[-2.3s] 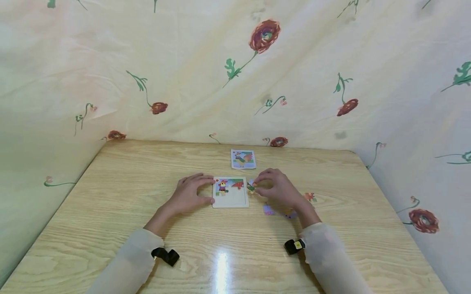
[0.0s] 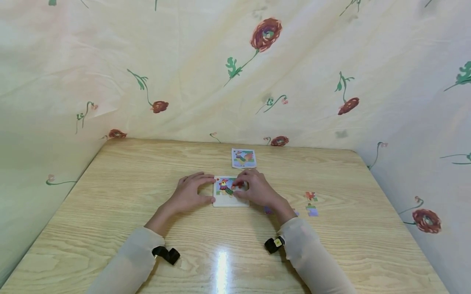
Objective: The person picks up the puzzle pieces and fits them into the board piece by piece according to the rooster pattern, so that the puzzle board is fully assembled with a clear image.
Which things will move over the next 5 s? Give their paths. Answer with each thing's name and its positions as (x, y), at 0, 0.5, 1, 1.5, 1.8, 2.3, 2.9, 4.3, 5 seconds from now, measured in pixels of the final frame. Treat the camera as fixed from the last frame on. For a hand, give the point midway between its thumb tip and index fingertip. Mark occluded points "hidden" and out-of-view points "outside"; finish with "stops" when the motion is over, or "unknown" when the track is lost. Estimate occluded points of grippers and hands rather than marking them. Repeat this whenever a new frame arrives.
right hand: (241, 190) (238, 190) (238, 189) (240, 186) (249, 181) (281, 180) (313, 179) (322, 193) (321, 191)

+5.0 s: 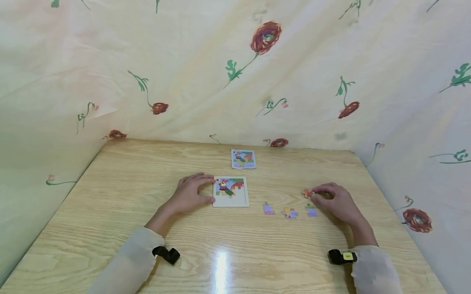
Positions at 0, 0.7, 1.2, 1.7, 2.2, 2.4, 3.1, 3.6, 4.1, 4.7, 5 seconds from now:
orange and red puzzle piece: (308, 194) (289, 188) (267, 185) (249, 185) (241, 188) (239, 189) stops
right hand: (320, 194) (300, 190) (278, 187) (260, 187) (252, 189) (251, 190) stops

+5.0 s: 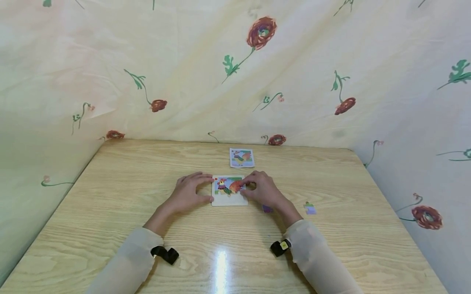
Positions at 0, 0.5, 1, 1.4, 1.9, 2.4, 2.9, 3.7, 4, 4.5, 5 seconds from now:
lavender and pink corner puzzle piece: (268, 208) (268, 208) (268, 208) (268, 208) (268, 208) (268, 208) (268, 208) (267, 208) (267, 208) (266, 207) (247, 199)
right hand: (247, 190) (247, 189) (245, 190) (245, 190) (245, 190) (254, 186) (272, 192) (278, 208) (278, 210) (276, 208) (258, 201)

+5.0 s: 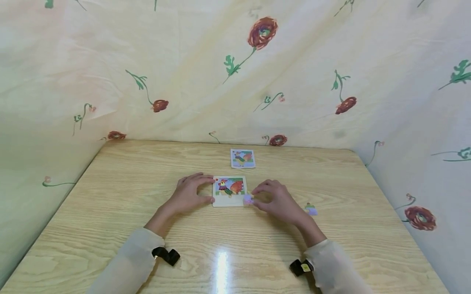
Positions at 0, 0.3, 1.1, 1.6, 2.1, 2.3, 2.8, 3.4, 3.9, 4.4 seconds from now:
lavender and pink corner puzzle piece: (249, 199) (236, 195) (223, 196) (221, 198) stops
right hand: (260, 200) (247, 196) (233, 197) (231, 199) (231, 200) (231, 200) (229, 198) (229, 199) (237, 194) (268, 201)

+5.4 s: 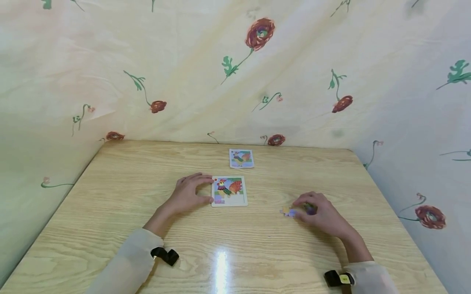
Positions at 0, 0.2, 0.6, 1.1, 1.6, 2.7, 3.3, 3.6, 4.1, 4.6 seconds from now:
yellow and lavender puzzle piece: (288, 212) (288, 212) (287, 212) (287, 211) (288, 209) (249, 193) (231, 192) (228, 194) (227, 197) (228, 198)
right hand: (302, 212) (302, 212) (301, 214) (299, 215) (299, 212) (259, 196) (241, 194) (239, 195) stops

